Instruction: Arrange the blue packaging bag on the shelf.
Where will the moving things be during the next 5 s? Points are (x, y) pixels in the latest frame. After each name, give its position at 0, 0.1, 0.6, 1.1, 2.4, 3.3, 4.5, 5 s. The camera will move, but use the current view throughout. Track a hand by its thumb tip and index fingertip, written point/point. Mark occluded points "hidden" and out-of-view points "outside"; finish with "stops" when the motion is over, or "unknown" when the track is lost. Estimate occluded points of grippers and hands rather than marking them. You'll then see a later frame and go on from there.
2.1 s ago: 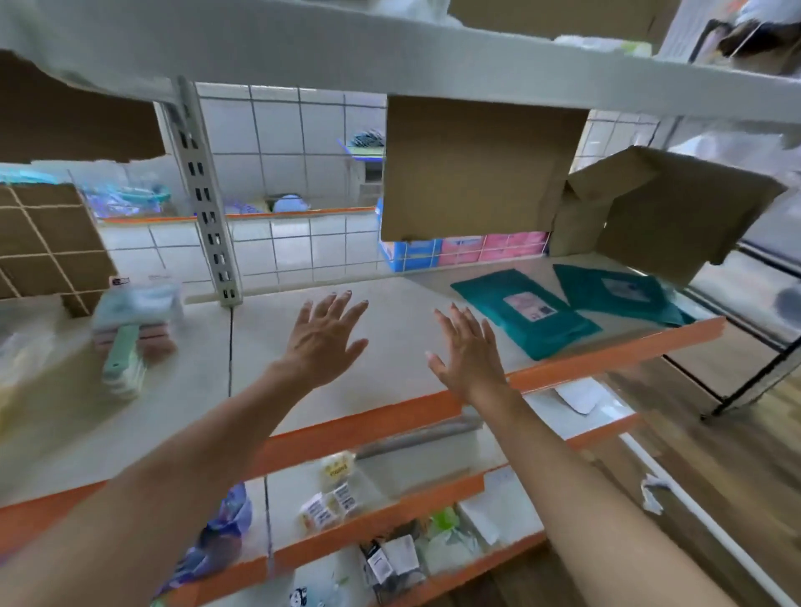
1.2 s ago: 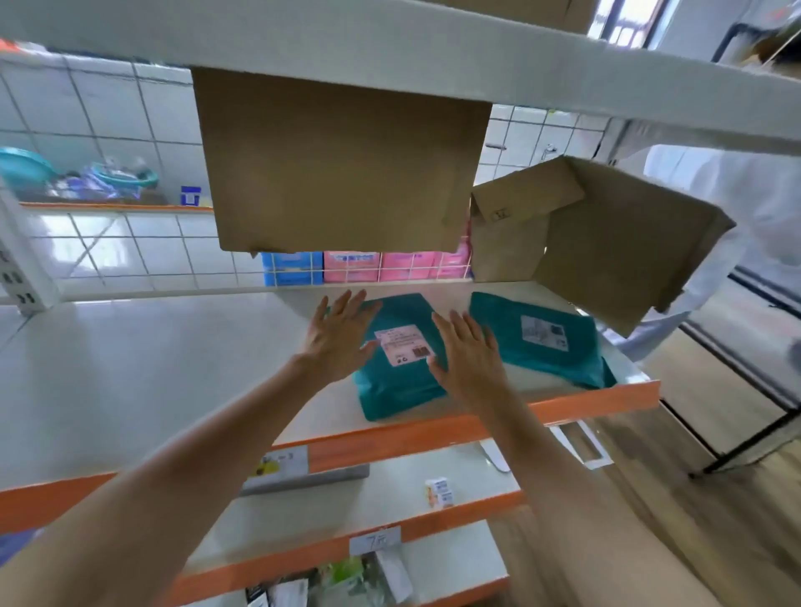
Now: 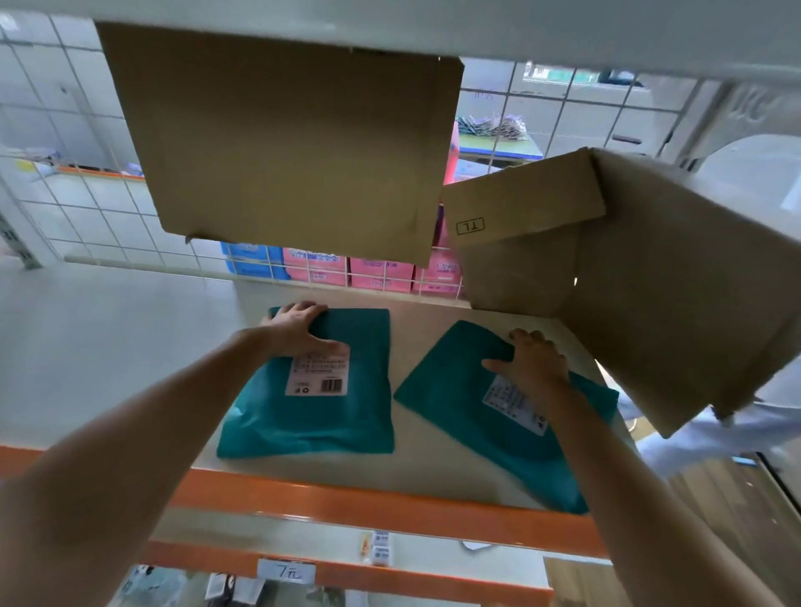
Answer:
teal packaging bag with orange-rimmed mirror: (315, 382) (314, 382) (315, 386) (283, 355) outside outside outside outside
teal packaging bag with grey-rimmed mirror: (503, 407) (505, 408) (501, 410) (442, 372) outside outside outside outside
left hand: (347, 344)/(327, 302) (348, 346)/(326, 303) (343, 340)/(329, 318) (279, 286)/(279, 266) outside outside outside unknown
right hand: (480, 358)/(514, 334) (479, 365)/(513, 342) (471, 366)/(495, 350) (423, 326)/(419, 312) outside outside outside outside

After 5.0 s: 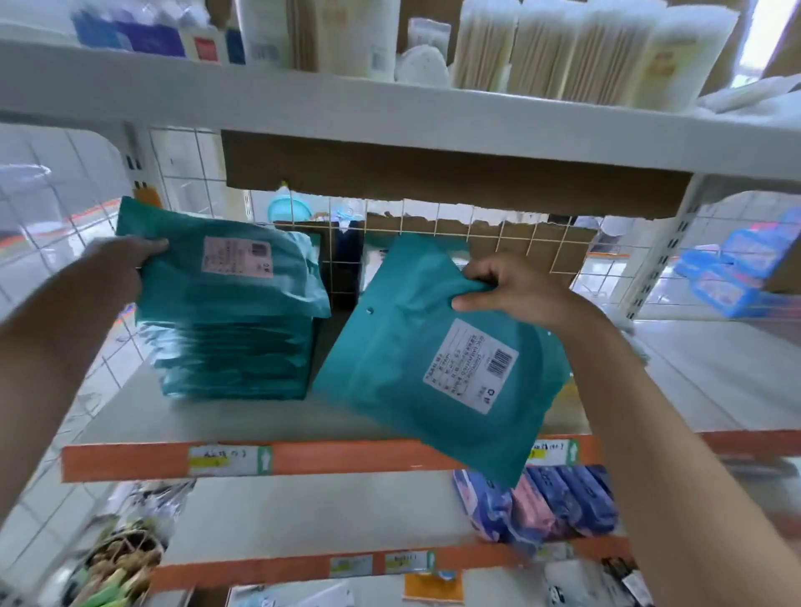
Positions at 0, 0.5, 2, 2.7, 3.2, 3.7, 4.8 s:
teal packaging bag with grey-rimmed mirror: (444, 357) (412, 353) (532, 271) (472, 316) (429, 269) stops
right hand: (449, 305)/(452, 299) (430, 301)/(431, 293) (584, 318)/(599, 295) (531, 371)/(524, 342) (482, 396)/(495, 363) (472, 388)/(489, 360) (472, 390)/(491, 356)

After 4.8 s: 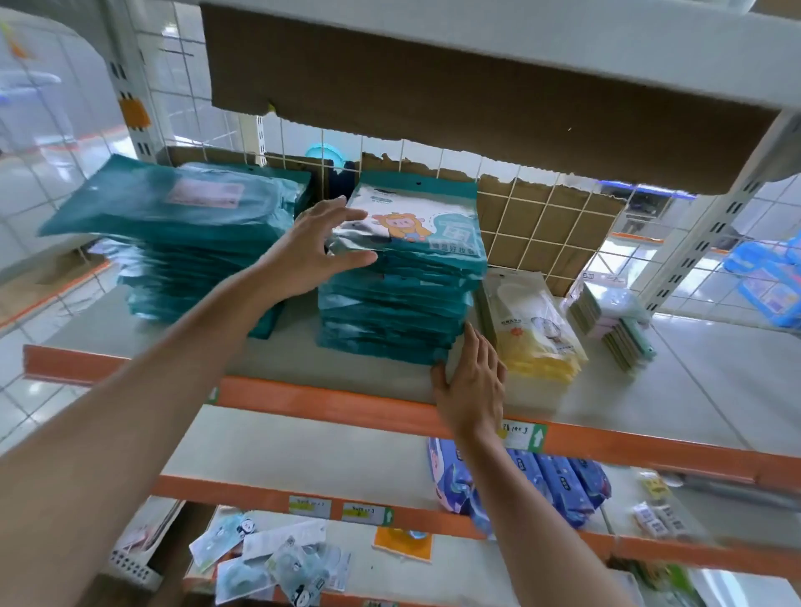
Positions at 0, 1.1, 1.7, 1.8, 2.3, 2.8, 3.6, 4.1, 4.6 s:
teal packaging bag with orange-rimmed mirror: (182, 200) (182, 200) (182, 200) (182, 200) (182, 200) (174, 198) (88, 163) (172, 192) (174, 192)
left hand: (373, 251)/(369, 206) (228, 251)/(242, 204) (213, 247)/(226, 203) (211, 249)/(224, 205) (213, 249)/(220, 198) (168, 227)/(185, 197) outside (13, 192)/outside (97, 239)/(100, 198)
right hand: (437, 355)/(467, 323) (375, 243)/(375, 241) (372, 247)/(375, 253) (373, 243)/(378, 250) (373, 246)/(382, 244) (289, 240)/(308, 202) (157, 154)/(154, 133) (253, 227)/(251, 213) (245, 272)/(247, 258)

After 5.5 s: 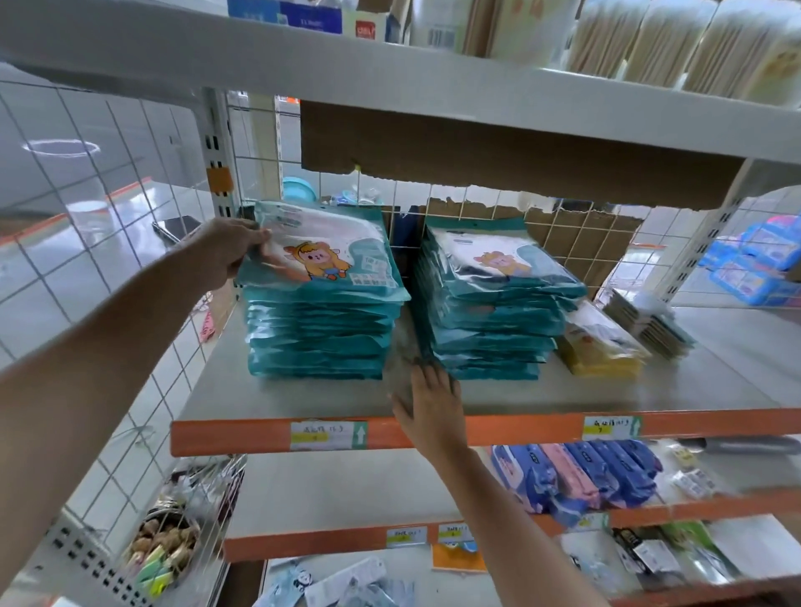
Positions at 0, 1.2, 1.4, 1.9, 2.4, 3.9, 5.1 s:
left hand: (269, 235)/(268, 232) (278, 286)/(279, 273) (287, 280)/(282, 270) (230, 246)/(250, 246) (279, 235)/(283, 239) (283, 290)/(252, 240) (287, 302)/(275, 293)
right hand: (391, 389)/(406, 366) (367, 296)/(403, 263) (364, 296)/(392, 258) (412, 253)/(400, 253) (360, 244)/(385, 236) (357, 280)/(389, 254) (351, 306)/(377, 293)

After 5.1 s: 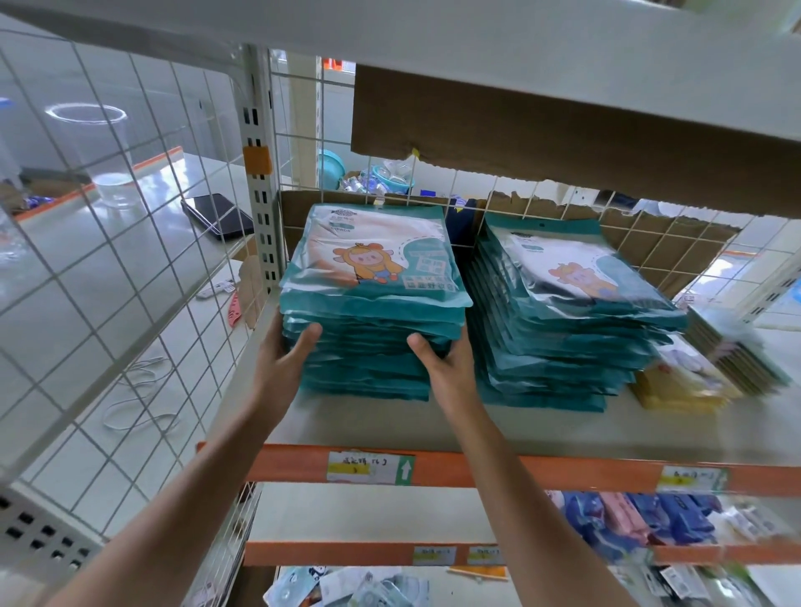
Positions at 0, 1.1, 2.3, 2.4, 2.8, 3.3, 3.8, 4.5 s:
left hand: (334, 321)/(315, 299) (330, 351)/(309, 307) (337, 352)/(297, 293) (329, 354)/(287, 286) (325, 383)/(285, 314) (370, 438)/(302, 359) (476, 459)/(460, 380) (547, 338)/(518, 295)
right hand: (406, 326)/(430, 304) (402, 357)/(424, 321) (395, 370)/(427, 324) (390, 383)/(440, 321) (411, 406)/(462, 354) (466, 438)/(505, 376) (538, 454)/(566, 387) (654, 370)/(701, 315)

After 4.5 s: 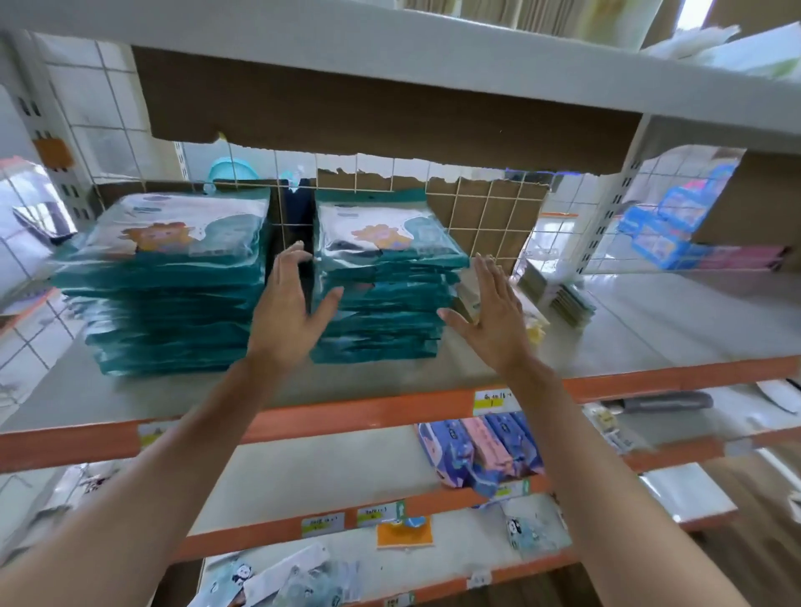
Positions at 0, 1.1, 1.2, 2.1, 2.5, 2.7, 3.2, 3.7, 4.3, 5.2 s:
left hand: (337, 287)/(310, 253) (330, 224)/(334, 220) (320, 207)/(327, 213) (351, 258)/(318, 223) (357, 265)/(314, 232) (350, 268)/(316, 234) (359, 275)/(329, 259) (368, 308)/(342, 280) (354, 305)/(327, 285) (358, 328)/(347, 302)
right hand: (435, 304)/(477, 253) (422, 226)/(424, 225) (437, 220)/(442, 218) (435, 262)/(442, 235) (430, 266)/(446, 238) (421, 274)/(443, 242) (414, 294)/(426, 273) (408, 312)/(426, 279) (410, 319)/(424, 292) (400, 344)/(418, 307)

